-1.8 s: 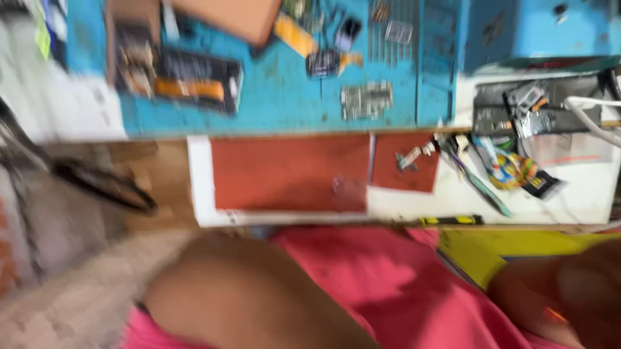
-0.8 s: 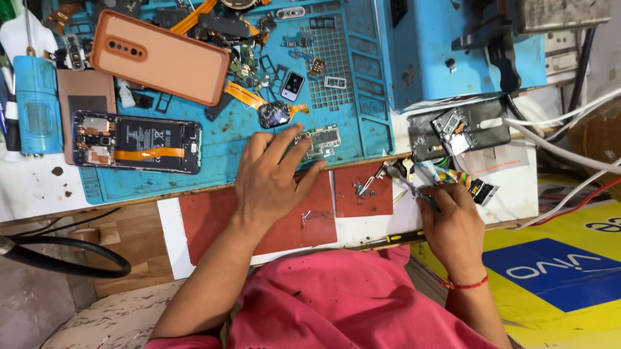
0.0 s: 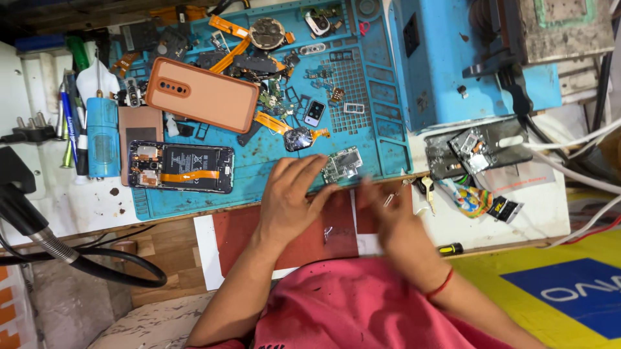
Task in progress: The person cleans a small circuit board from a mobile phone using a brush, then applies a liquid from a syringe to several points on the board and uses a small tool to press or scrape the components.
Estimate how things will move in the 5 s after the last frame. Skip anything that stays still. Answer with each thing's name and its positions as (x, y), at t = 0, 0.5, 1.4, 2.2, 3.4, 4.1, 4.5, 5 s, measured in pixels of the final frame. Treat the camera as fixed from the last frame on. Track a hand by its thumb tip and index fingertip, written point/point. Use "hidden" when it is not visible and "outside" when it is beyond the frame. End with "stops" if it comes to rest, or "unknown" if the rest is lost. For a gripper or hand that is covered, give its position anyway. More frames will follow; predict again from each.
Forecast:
purple and green toothbrush: (362, 187) (370, 168) (359, 173) (348, 189) (353, 163) (346, 196) (350, 193) (344, 193)
left hand: (334, 186)/(323, 156) (333, 188)/(323, 154) (329, 193)/(323, 186) (333, 188)/(324, 157) (339, 188)/(322, 167) (341, 186)/(324, 165) (341, 189)/(326, 167) (342, 187)/(325, 159)
right hand: (382, 220)/(363, 177) (388, 212)/(368, 173) (383, 206)/(353, 178) (384, 215)/(354, 184) (375, 213)/(364, 177) (376, 222)/(352, 187) (386, 219)/(361, 183) (376, 220)/(352, 187)

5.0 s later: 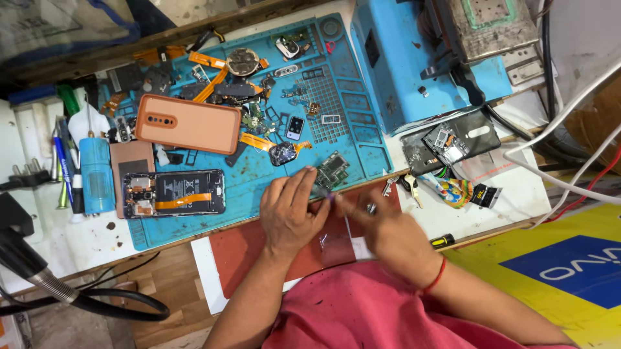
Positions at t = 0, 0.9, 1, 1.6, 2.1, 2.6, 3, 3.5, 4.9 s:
small green circuit board: (331, 172) (337, 160) (334, 159) (332, 167) (331, 177) stops
purple and green toothbrush: (333, 196) (363, 165) (352, 177) (345, 186) (363, 173) (360, 168) (354, 184) (351, 172) (342, 193)
left hand: (331, 191)/(312, 166) (341, 177)/(328, 149) (337, 182)/(320, 152) (335, 186)/(318, 157) (339, 189)/(317, 173) (339, 193)/(320, 171) (338, 193)/(314, 165) (336, 195)/(315, 168) (333, 192)/(314, 166)
right hand: (367, 219)/(340, 190) (392, 196)/(367, 166) (381, 204)/(358, 176) (375, 216)/(349, 188) (389, 204)/(367, 175) (381, 211)/(355, 179) (377, 213)/(355, 187) (379, 205)/(352, 180) (374, 215)/(350, 187)

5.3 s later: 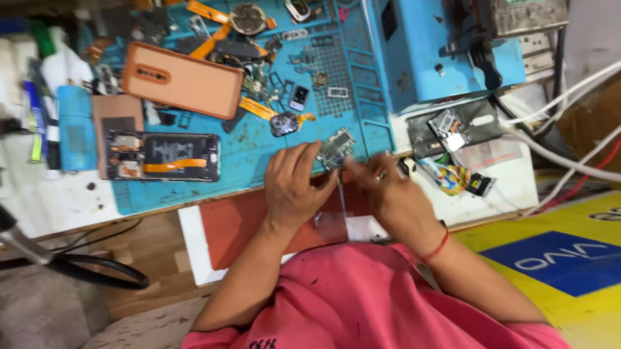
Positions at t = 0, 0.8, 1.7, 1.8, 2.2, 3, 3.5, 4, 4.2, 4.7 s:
purple and green toothbrush: (345, 163) (368, 152) (361, 154) (348, 168) (349, 154) (346, 170) (347, 166) (349, 154) (363, 146) (357, 157)
left hand: (335, 172)/(319, 143) (348, 167)/(325, 148) (340, 175)/(320, 152) (341, 173)/(321, 151) (339, 176)/(320, 154) (337, 172)/(320, 148) (340, 170)/(317, 145) (337, 174)/(319, 147) (338, 173)/(319, 152) (339, 175)/(317, 156)
right hand: (376, 189)/(349, 161) (388, 179)/(371, 152) (379, 193)/(358, 163) (379, 193)/(357, 161) (375, 194)/(358, 159) (375, 194)/(352, 164) (377, 193)/(350, 168) (375, 186)/(349, 164) (383, 185)/(361, 158) (381, 192)/(359, 163)

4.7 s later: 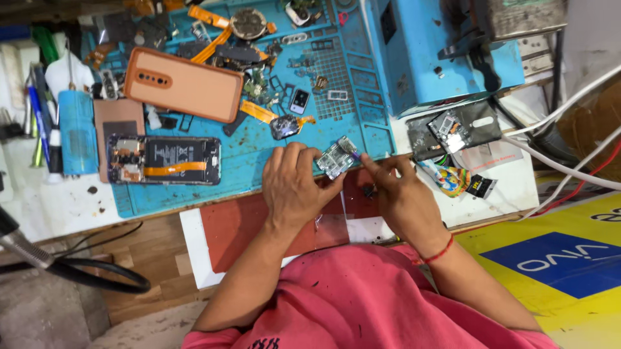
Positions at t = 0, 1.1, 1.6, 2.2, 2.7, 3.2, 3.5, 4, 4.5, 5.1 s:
purple and green toothbrush: (359, 157) (370, 156) (360, 163) (349, 171) (344, 170) (343, 173) (360, 152) (360, 155) (356, 156) (360, 153)
right hand: (383, 192)/(361, 163) (392, 195)/(366, 170) (390, 194)/(368, 168) (383, 198)/(355, 170) (376, 200)/(349, 174) (379, 203)/(349, 174) (384, 190)/(357, 163) (385, 194)/(357, 167) (383, 187)/(358, 159) (378, 188)/(352, 165)

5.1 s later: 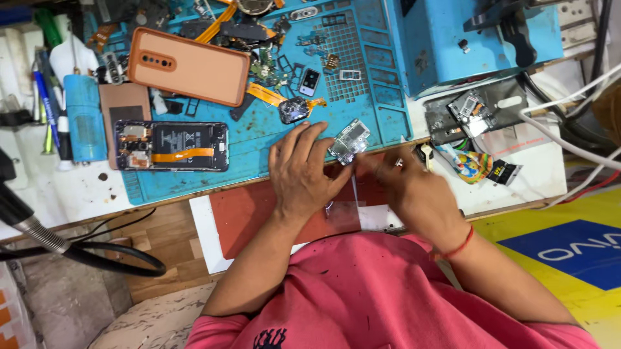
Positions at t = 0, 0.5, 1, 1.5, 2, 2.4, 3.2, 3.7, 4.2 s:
purple and green toothbrush: (373, 140) (377, 137) (378, 138) (376, 139) (376, 142) (354, 164) (370, 146) (367, 144) (368, 149)

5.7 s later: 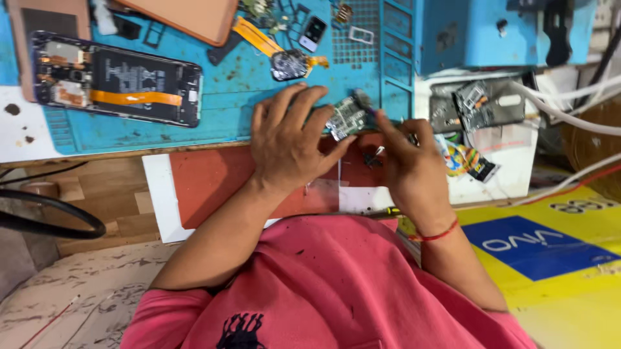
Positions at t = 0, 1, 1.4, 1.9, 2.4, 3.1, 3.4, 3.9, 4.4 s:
small green circuit board: (347, 118) (341, 109) (337, 114) (346, 109) stops
purple and green toothbrush: (374, 112) (374, 135) (374, 123) (375, 109) (358, 94) (336, 133) (351, 123) (368, 108) (363, 109)
left hand: (344, 137)/(327, 112) (348, 139)/(321, 107) (336, 133)/(317, 108) (344, 133)/(327, 104) (341, 131)/(324, 105) (339, 128)/(323, 96) (341, 129)/(324, 100) stops
right hand: (388, 161)/(376, 124) (384, 163)/(375, 132) (384, 161)/(362, 122) (390, 147)/(373, 110) (382, 148)/(365, 106) (377, 167)/(353, 123) (381, 160)/(356, 124) (386, 156)/(365, 118) (378, 154)/(365, 119)

